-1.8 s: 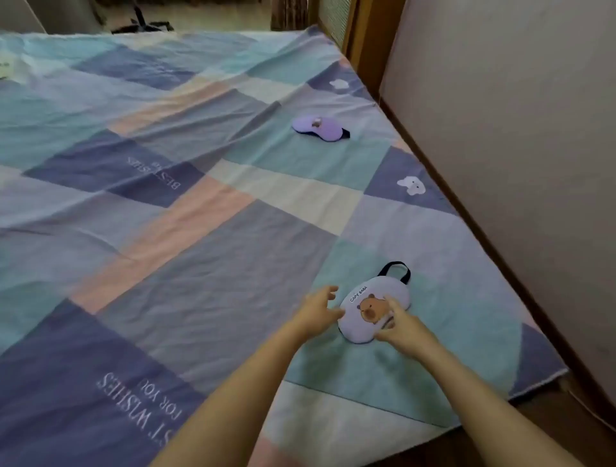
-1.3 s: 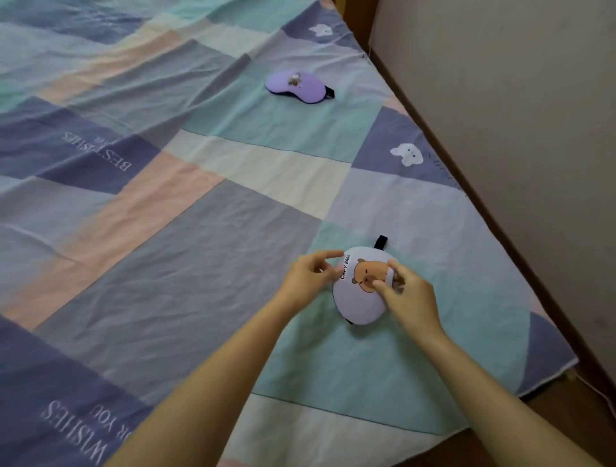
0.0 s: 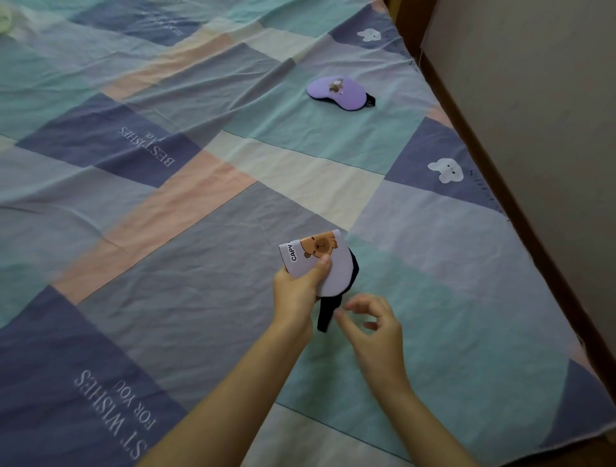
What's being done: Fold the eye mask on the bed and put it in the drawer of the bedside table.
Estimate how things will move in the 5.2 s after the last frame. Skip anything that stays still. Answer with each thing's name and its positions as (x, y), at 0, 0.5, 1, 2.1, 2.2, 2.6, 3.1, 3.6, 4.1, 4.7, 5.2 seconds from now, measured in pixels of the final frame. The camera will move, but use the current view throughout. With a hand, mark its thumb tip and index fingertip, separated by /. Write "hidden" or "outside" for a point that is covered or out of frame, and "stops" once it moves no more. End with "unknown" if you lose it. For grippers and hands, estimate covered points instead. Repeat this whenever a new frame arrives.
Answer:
pale lavender capybara eye mask: (321, 263) (287, 261) (288, 264) (331, 308) (320, 298) (295, 277) (5, 366) hidden hidden hidden outside
left hand: (329, 260)/(324, 253) (298, 257)/(291, 254) (295, 262)/(289, 257) (340, 298)/(334, 286) (327, 285)/(321, 275) (273, 257)/(285, 262) outside unknown
right hand: (334, 311)/(343, 306) (409, 282)/(397, 287) (400, 298)/(384, 302) (340, 311)/(341, 290) (339, 305)/(348, 270) (300, 294)/(296, 262) (40, 376)/outside unknown

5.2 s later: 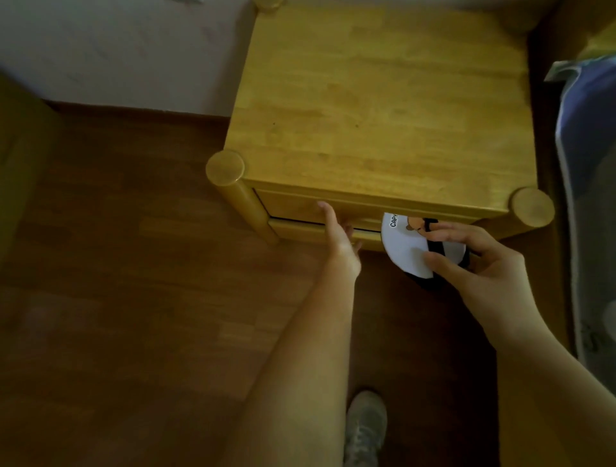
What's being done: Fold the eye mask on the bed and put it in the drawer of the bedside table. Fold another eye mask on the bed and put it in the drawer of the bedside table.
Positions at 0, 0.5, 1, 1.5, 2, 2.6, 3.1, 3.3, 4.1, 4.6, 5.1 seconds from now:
pale lavender capybara eye mask: (420, 246) (433, 259) (439, 259) (440, 250) (419, 239) (389, 253) (395, 251) stops
wooden bedside table drawer: (356, 212) (363, 213) (363, 222) (359, 234) (354, 259) stops
left hand: (322, 196)/(342, 208) (325, 198)/(346, 208) (315, 221)/(345, 228) (350, 215)/(346, 227) (370, 236)/(344, 260) (364, 245)/(348, 259) (390, 228)/(382, 234) (517, 214)/(501, 221) outside outside outside
right hand: (428, 255)/(431, 235) (441, 272)/(441, 251) (446, 271)/(448, 251) (445, 257)/(448, 238) (425, 247)/(423, 232) (394, 277)/(394, 256) (456, 255)/(453, 219) (607, 274)/(608, 218) outside outside outside

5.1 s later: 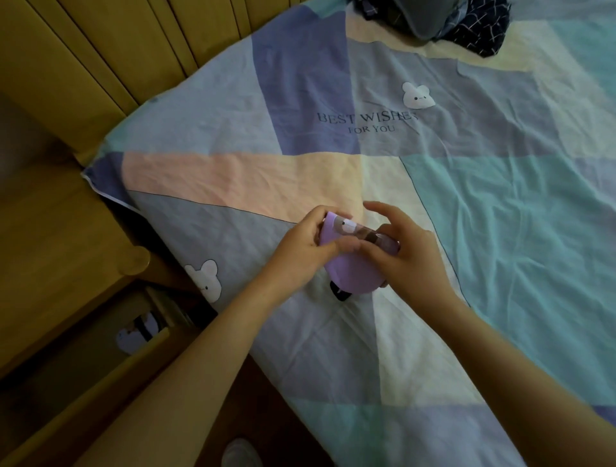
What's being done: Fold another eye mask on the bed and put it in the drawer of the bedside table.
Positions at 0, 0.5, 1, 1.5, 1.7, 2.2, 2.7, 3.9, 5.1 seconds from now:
purple cartoon eye mask: (356, 255) (322, 221) (334, 222) (326, 210) (301, 213) (304, 227) (338, 241) (348, 270) (71, 359)
left hand: (363, 243)/(353, 221) (328, 217)/(313, 204) (335, 218)/(321, 203) (324, 207)/(306, 195) (298, 207)/(280, 199) (304, 225)/(289, 217) (336, 238)/(320, 225) (352, 254)/(342, 246) (34, 390)/(40, 380)
right hand: (355, 239)/(364, 201) (330, 285)/(337, 267) (355, 273)/(346, 284) (350, 285)/(356, 297) (421, 253)/(415, 288) (394, 258)/(381, 296) (384, 265)/(396, 235) (371, 285)/(389, 247) (107, 350)/(93, 326)

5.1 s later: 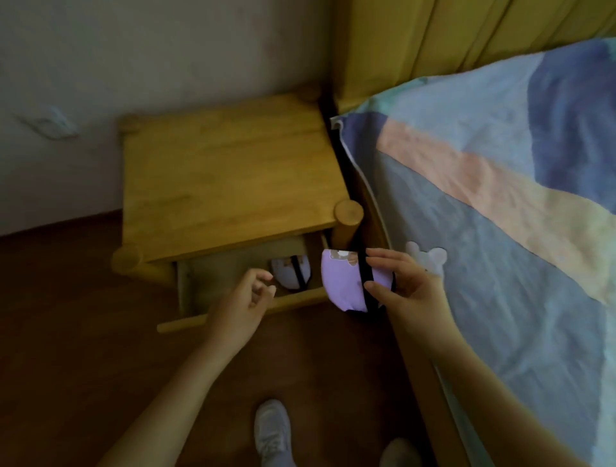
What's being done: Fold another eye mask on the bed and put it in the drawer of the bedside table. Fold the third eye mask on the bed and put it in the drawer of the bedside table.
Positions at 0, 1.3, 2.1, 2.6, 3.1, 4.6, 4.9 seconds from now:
purple cartoon eye mask: (356, 280) (237, 282) (208, 296) (208, 296) hidden hidden hidden
left hand: (279, 284)/(277, 276) (220, 283)/(219, 278) (59, 122)/(65, 93) unknown
right hand: (373, 287)/(371, 261) (245, 285)/(240, 271) (181, 127)/(153, 86) unknown

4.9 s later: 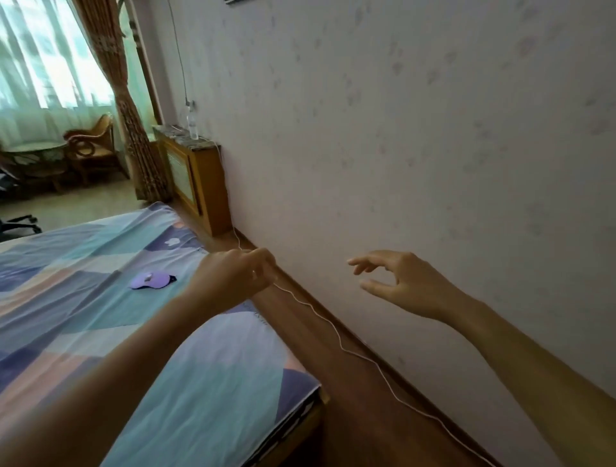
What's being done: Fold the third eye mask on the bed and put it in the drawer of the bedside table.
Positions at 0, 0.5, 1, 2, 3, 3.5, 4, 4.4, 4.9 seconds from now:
purple cartoon eye mask: (151, 280) (151, 280) (151, 280) (151, 280) (146, 265) (144, 260) (138, 266) (143, 265) (145, 267)
left hand: (277, 274)/(274, 257) (312, 195)/(302, 188) (283, 164)/(277, 161) (170, 224)/(161, 226) (143, 256)/(138, 259) (145, 250)/(139, 250) (136, 256)/(132, 258) (133, 257)/(134, 257) (140, 263)/(138, 262)
right hand: (357, 285)/(345, 264) (357, 192)/(346, 182) (316, 153)/(306, 146) (182, 206)/(172, 208) (148, 253)/(143, 256) (141, 248)/(142, 249) (157, 255)/(154, 255) (159, 255)/(159, 254) (146, 237)/(139, 247)

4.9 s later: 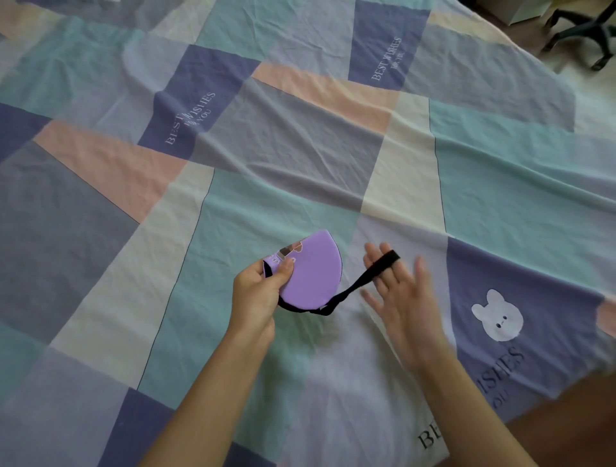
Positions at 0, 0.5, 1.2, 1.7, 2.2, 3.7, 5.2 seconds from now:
purple cartoon eye mask: (308, 272) (292, 265) (336, 321) (324, 315) (340, 321) hidden hidden
left hand: (294, 259)/(294, 252) (275, 259)/(278, 252) (319, 300)/(327, 302) (307, 288)/(317, 289) (350, 323)/(329, 295) unknown
right hand: (412, 254)/(377, 239) (403, 294)/(396, 272) (322, 335)/(338, 284) (313, 348)/(312, 324) (310, 368)/(310, 340) unknown

